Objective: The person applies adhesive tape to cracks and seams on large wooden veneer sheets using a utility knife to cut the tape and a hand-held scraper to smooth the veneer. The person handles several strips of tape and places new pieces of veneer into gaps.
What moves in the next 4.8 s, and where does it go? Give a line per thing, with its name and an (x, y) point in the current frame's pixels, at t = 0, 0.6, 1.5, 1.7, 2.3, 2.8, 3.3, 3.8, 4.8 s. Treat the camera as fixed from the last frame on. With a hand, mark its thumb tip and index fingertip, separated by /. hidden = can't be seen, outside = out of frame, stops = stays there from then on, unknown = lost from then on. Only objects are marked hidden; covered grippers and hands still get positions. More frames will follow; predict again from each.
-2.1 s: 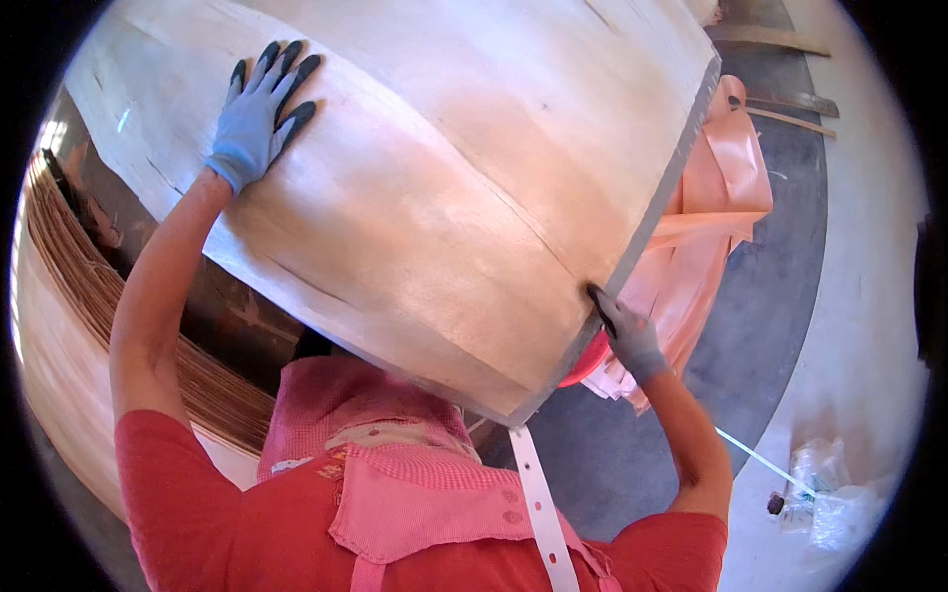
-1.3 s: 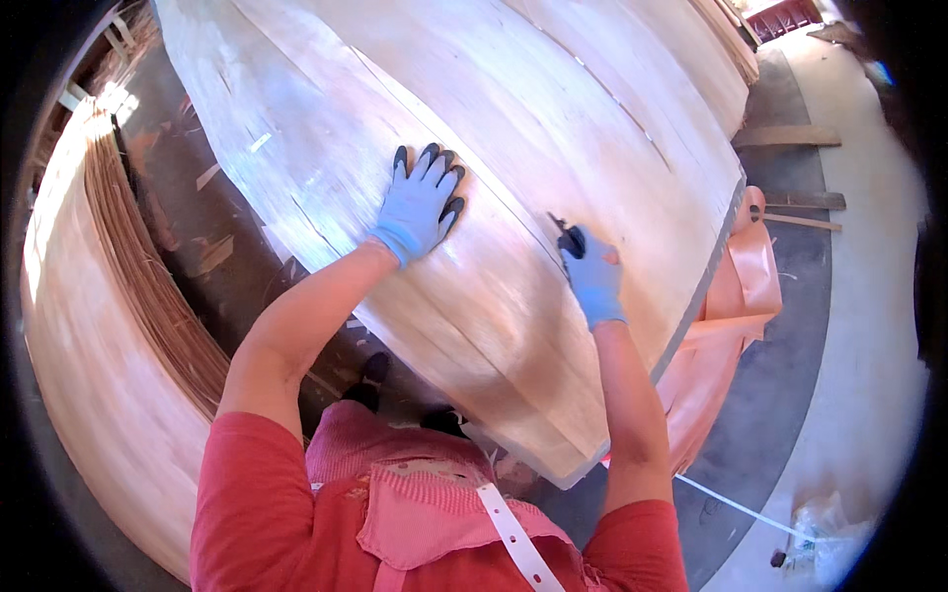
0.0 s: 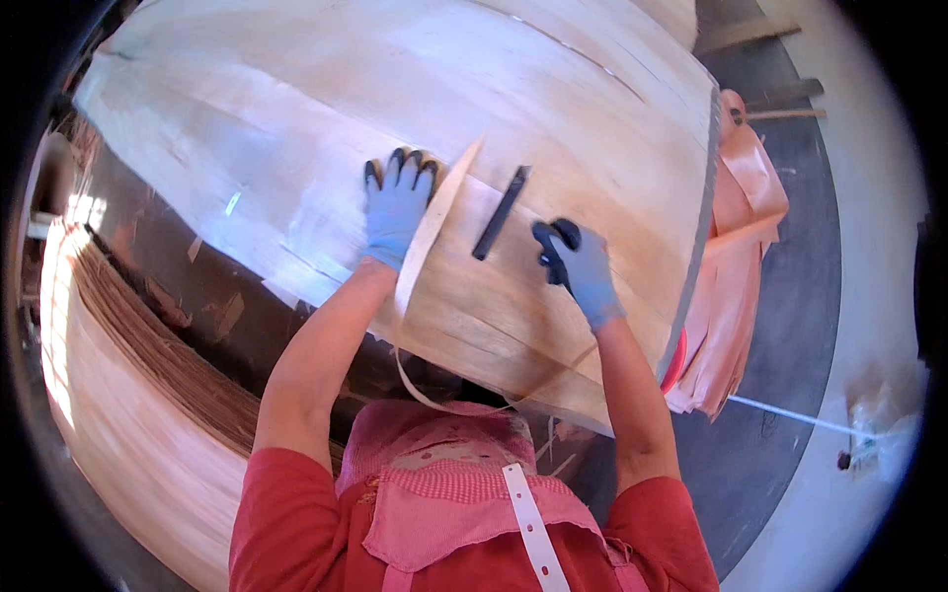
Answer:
white perforated tape strip: (533, 528) (533, 528) (651, 321) (648, 318) (638, 308) (643, 312) (635, 315) (626, 325) (625, 316)
long thin veneer strip: (403, 303) (468, 372) (604, 383) (604, 383) (600, 399) (590, 435) stops
left hand: (425, 192)/(428, 165) (631, 361)/(651, 311) (650, 324)/(647, 329) (640, 308)/(637, 314) (644, 313)/(639, 317) (640, 313)/(640, 315) (667, 305)/(660, 314) (658, 314)/(653, 331) (646, 321)/(644, 322)
right hand: (547, 235)/(544, 244) (648, 365)/(671, 337) (640, 345)/(657, 322) (642, 340)/(661, 318) (665, 354)/(668, 349) (649, 350)/(683, 328) (662, 339)/(699, 321) (685, 323)/(679, 317) (646, 337)/(668, 318)

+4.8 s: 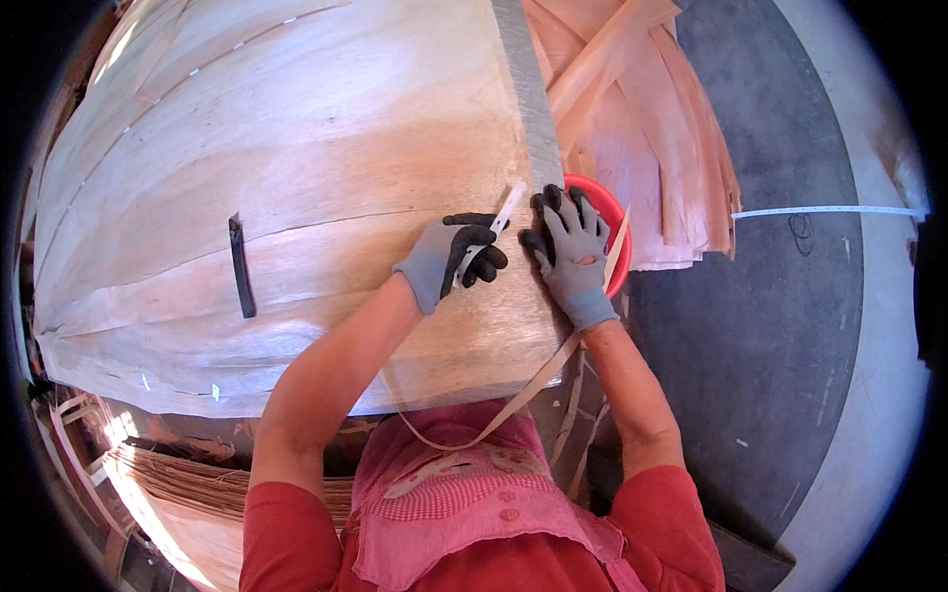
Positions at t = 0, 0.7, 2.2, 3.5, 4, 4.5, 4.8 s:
black utility knife: (241, 266) (241, 266) (241, 266) (241, 266) (245, 263) (223, 223) (74, 300)
white perforated tape strip: (493, 229) (486, 232) (226, 248) (130, 303) (168, 431) (123, 413) (86, 358)
left hand: (493, 230)/(505, 227) (477, 238)/(475, 247) (225, 263)/(235, 267) (135, 313)/(143, 308) (173, 438)/(173, 434) (130, 421)/(123, 414) (100, 367)/(83, 361)
right hand: (531, 239)/(544, 198) (537, 245)/(509, 216) (354, 237)/(320, 223) (187, 279)/(173, 276) (301, 216)/(294, 171) (284, 188)/(283, 179) (106, 284)/(105, 277)

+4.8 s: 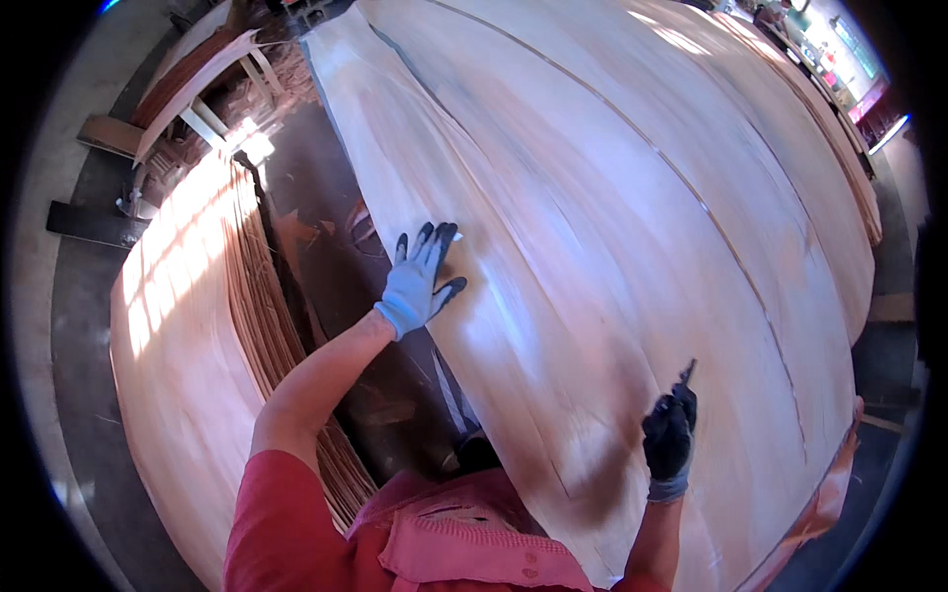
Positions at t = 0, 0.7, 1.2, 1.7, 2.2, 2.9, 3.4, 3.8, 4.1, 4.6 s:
black utility knife: (683, 382) (581, 208) (577, 228) (561, 197) stops
white perforated tape strip: (456, 237) (424, 127) (409, 77) (415, 85) (412, 91) (397, 99) (417, 90) (430, 89) (428, 90) (416, 89)
large cracked veneer sheet: (622, 266) (622, 266) (622, 266) (622, 266) (500, 118) (489, 123) (497, 122) (498, 133) (507, 127) (493, 116)
left hand: (456, 280)/(448, 228) (358, 168)/(345, 131) (404, 104)/(404, 71) (405, 108)/(409, 77) (398, 110)/(411, 81) (383, 117)/(400, 84) (399, 109)/(418, 77) (413, 108)/(430, 78) (411, 109)/(428, 78) (400, 107)/(417, 76)
right hand: (675, 405)/(674, 387) (585, 238)/(592, 214) (583, 258)/(592, 236) (524, 215)/(544, 201) (427, 129)/(439, 113) (427, 126)/(440, 114) (443, 117)/(451, 107) (436, 114)/(442, 104) (434, 120)/(443, 105) (430, 109)/(439, 96)

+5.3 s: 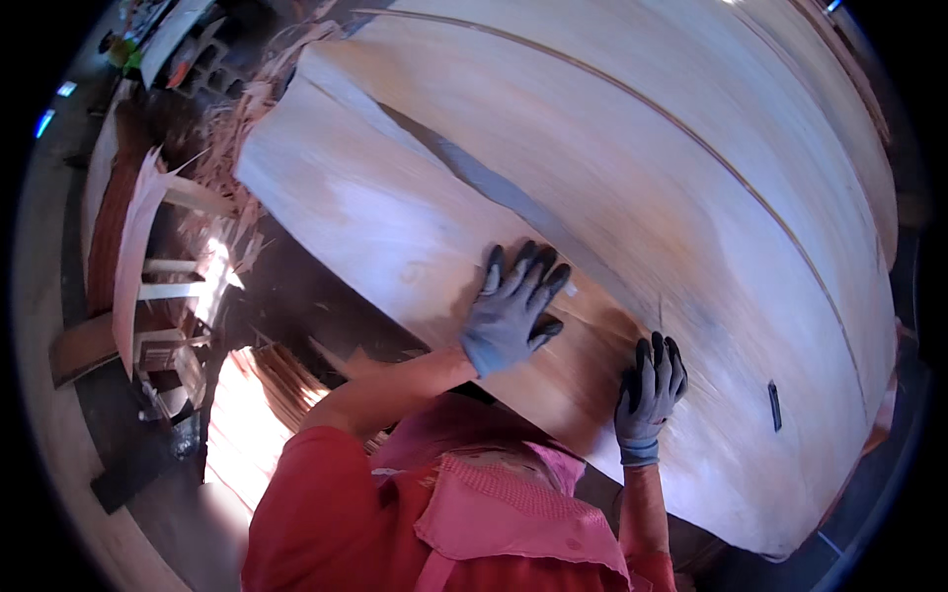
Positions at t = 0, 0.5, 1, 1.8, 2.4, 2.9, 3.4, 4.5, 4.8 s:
white perforated tape strip: (570, 289) (655, 362) (630, 351) (643, 358) (637, 355) (625, 351) (637, 342) (647, 311) (647, 315)
large cracked veneer sheet: (630, 222) (689, 277) (744, 332) (732, 325) (758, 359) (770, 373) (726, 326) stops
left hand: (563, 329)/(567, 268) (633, 384)/(657, 335) (614, 372)/(644, 330) (622, 374)/(651, 339) (612, 371)/(649, 337) (603, 367)/(643, 333) (625, 368)/(646, 323) (639, 351)/(651, 298) (637, 352)/(650, 299)
right hand: (634, 373)/(648, 345) (631, 390)/(646, 363) (679, 411)/(703, 381) (661, 426)/(677, 397) (687, 440)/(712, 414) (692, 441)/(714, 418) (712, 395)/(726, 379) (696, 376)/(711, 353) (685, 383)/(697, 364)

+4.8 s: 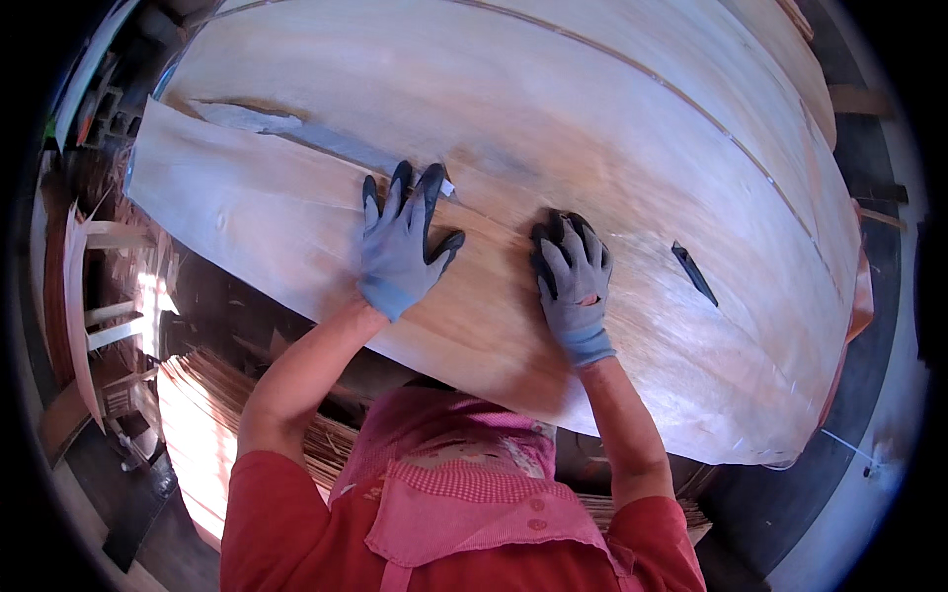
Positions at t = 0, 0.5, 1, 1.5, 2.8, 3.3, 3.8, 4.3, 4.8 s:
black utility knife: (695, 274) (695, 274) (695, 274) (695, 274) (695, 274) (695, 274) (685, 242) (720, 223) (582, 195)
white perforated tape strip: (446, 188) (447, 182) (512, 228) (513, 230) hidden hidden (514, 229) stops
large cracked veneer sheet: (533, 170) (539, 156) (610, 189) (610, 189) (478, 125) (550, 169) (588, 174) stops
left hand: (455, 235)/(433, 166) (448, 227)/(437, 166) (509, 220)/(499, 242) (514, 220)/(486, 242) (405, 253)/(375, 206) (491, 244)/(486, 192) (468, 239)/(464, 198) (492, 223)/(479, 188) (495, 226)/(472, 194)
right hand: (537, 260)/(542, 232) (545, 257)/(541, 232) (535, 258)/(529, 236) (539, 255)/(533, 234) (546, 255)/(526, 216) (536, 268)/(522, 220) (683, 268)/(686, 237) (728, 230)/(730, 218) (582, 194)/(560, 161)

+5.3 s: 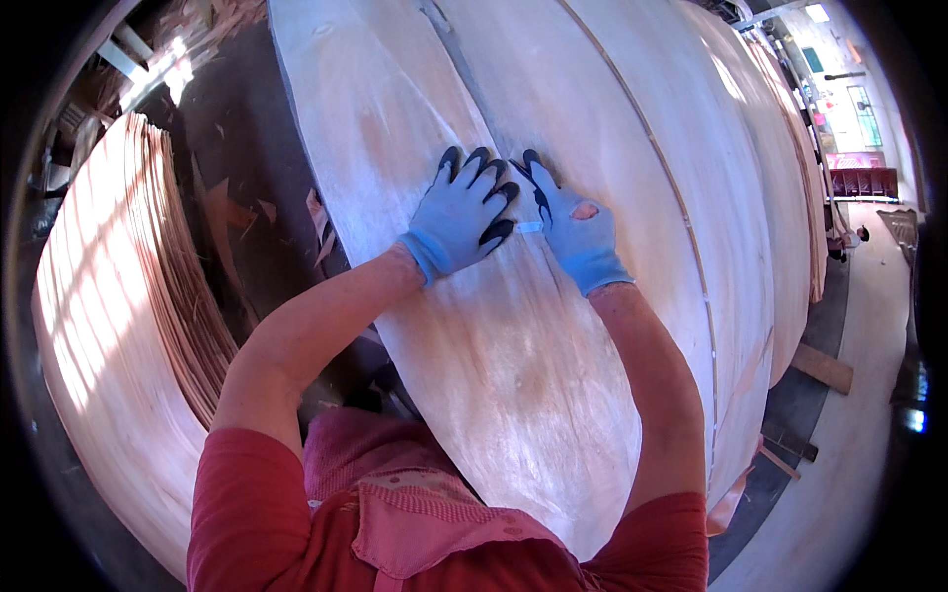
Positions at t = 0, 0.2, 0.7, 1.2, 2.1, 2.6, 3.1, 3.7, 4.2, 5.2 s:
black utility knife: (530, 176) (526, 177) (553, 219) (596, 317) (592, 290) (597, 325) (610, 393) (634, 484) (629, 504) (621, 470)
left hand: (506, 227)/(512, 186) (511, 227)/(514, 189) (509, 225)/(527, 182) (505, 218)/(524, 177) (511, 216)/(527, 173) (499, 213)/(528, 173) (564, 362)/(597, 338) (597, 430)/(623, 411) (595, 438)/(618, 414) (585, 418)/(612, 401)
right hand: (550, 208)/(530, 166) (548, 201)/(525, 163) (565, 232)/(545, 201) (609, 338)/(596, 306) (595, 313)/(597, 275) (605, 351)/(597, 317) (622, 411)/(608, 387) (632, 488)/(632, 473) (628, 510)/(628, 495) (615, 474)/(627, 464)

